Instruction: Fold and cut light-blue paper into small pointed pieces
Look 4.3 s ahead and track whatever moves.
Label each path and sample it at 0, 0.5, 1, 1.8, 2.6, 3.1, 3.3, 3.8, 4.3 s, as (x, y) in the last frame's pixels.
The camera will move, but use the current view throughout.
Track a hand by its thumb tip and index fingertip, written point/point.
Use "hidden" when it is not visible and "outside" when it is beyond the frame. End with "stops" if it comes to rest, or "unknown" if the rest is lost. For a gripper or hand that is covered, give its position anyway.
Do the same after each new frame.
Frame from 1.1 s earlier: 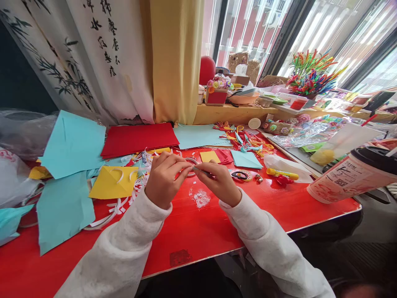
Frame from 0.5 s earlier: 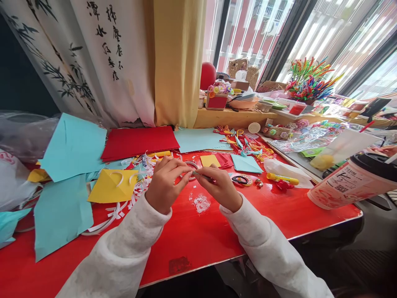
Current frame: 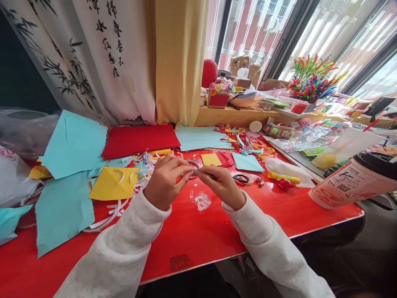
folded light-blue paper: (203, 173) (205, 175) (203, 174) (205, 174) (193, 167) (212, 158) (215, 157) (219, 154) (218, 155)
left hand: (193, 171)/(195, 169) (194, 175)/(197, 173) (195, 172)/(197, 173) (180, 174)/(188, 169) (176, 160)/(173, 159) (191, 168)/(185, 161) (190, 169)/(188, 162) (192, 170)/(192, 166) (193, 173)/(195, 171)
right hand: (198, 174)/(192, 177) (196, 175)/(194, 180) (198, 175)/(194, 179) (204, 175)/(201, 165) (216, 161)/(208, 175) (196, 166)/(196, 173) (197, 166)/(197, 173) (200, 164)/(200, 172) (198, 166)/(197, 170)

